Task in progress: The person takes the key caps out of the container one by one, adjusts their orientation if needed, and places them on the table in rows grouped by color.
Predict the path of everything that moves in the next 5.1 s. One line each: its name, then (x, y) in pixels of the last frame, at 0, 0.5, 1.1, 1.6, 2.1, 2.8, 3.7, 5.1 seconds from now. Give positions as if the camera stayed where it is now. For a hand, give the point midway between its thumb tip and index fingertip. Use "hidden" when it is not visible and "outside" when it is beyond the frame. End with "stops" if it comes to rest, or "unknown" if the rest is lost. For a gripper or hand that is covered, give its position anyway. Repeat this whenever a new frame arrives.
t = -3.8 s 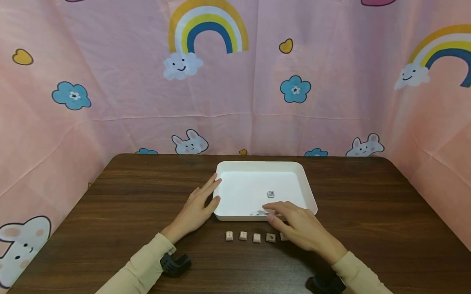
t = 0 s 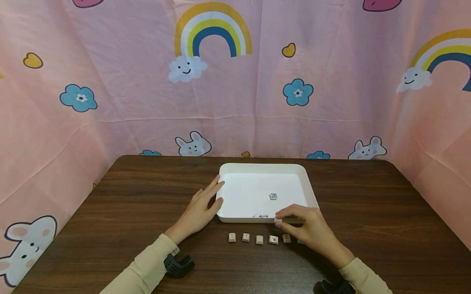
white key cap: (278, 220) (277, 220) (277, 220) (276, 220) (266, 228) (239, 264) (233, 252) (233, 251)
right hand: (269, 222) (268, 221) (268, 221) (265, 221) (256, 230) (228, 266) (223, 252) (236, 224)

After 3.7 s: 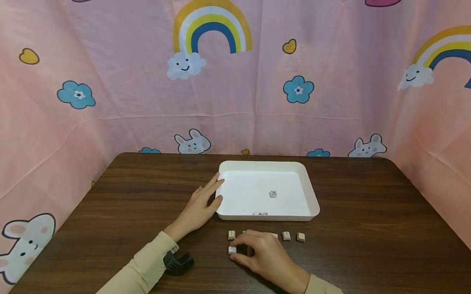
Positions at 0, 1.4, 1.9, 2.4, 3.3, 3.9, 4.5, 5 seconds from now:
white key cap: (273, 194) (273, 194) (273, 194) (273, 194) (274, 199) (276, 201) stops
right hand: (223, 251) (235, 222) (266, 193) (264, 196) (265, 201) (267, 203) stops

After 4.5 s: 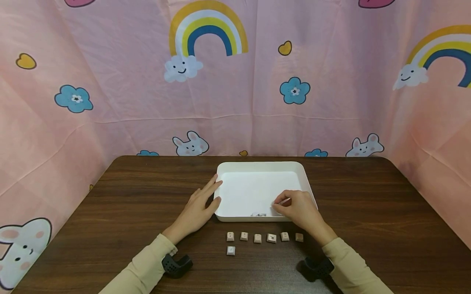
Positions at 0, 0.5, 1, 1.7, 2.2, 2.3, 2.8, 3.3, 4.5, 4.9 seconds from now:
white key cap: (276, 203) (276, 202) (276, 202) (275, 200) (274, 200) (274, 199) (274, 199) (271, 200) (257, 216) (250, 225)
right hand: (267, 205) (268, 203) (266, 203) (264, 201) (265, 201) (265, 200) (265, 200) (261, 201) (249, 218) (243, 228)

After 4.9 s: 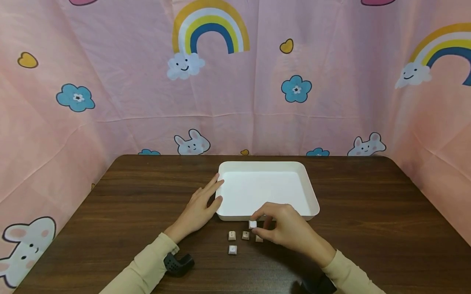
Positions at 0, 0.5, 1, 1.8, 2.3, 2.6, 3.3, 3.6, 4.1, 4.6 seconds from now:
white key cap: (252, 224) (248, 242) (245, 249) stops
right hand: (245, 226) (239, 243) (237, 250) (238, 245) (244, 223) (246, 217) (248, 221) (250, 220) (253, 216) (255, 212)

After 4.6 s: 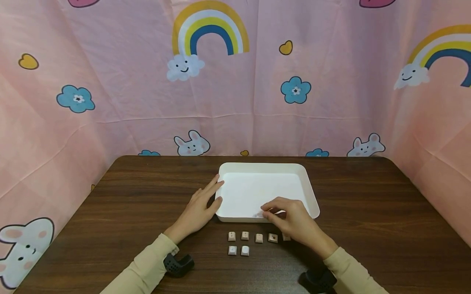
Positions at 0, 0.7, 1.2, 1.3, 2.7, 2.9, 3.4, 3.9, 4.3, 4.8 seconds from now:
white key cap: (264, 212) (264, 215) (265, 214) (265, 214) (264, 215) (263, 217) (266, 221) (271, 234) (270, 240) (267, 242)
right hand: (254, 213) (254, 217) (254, 214) (254, 214) (253, 219) (252, 220) (256, 223) (261, 236) (260, 243) (257, 243)

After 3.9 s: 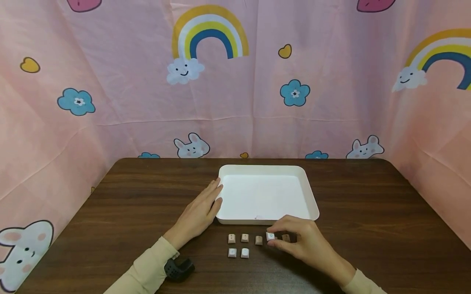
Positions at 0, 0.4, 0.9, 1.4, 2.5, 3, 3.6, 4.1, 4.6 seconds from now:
white key cap: (271, 236) (270, 242) (267, 244) (260, 253) stops
right hand: (261, 238) (259, 245) (257, 245) (250, 254) stops

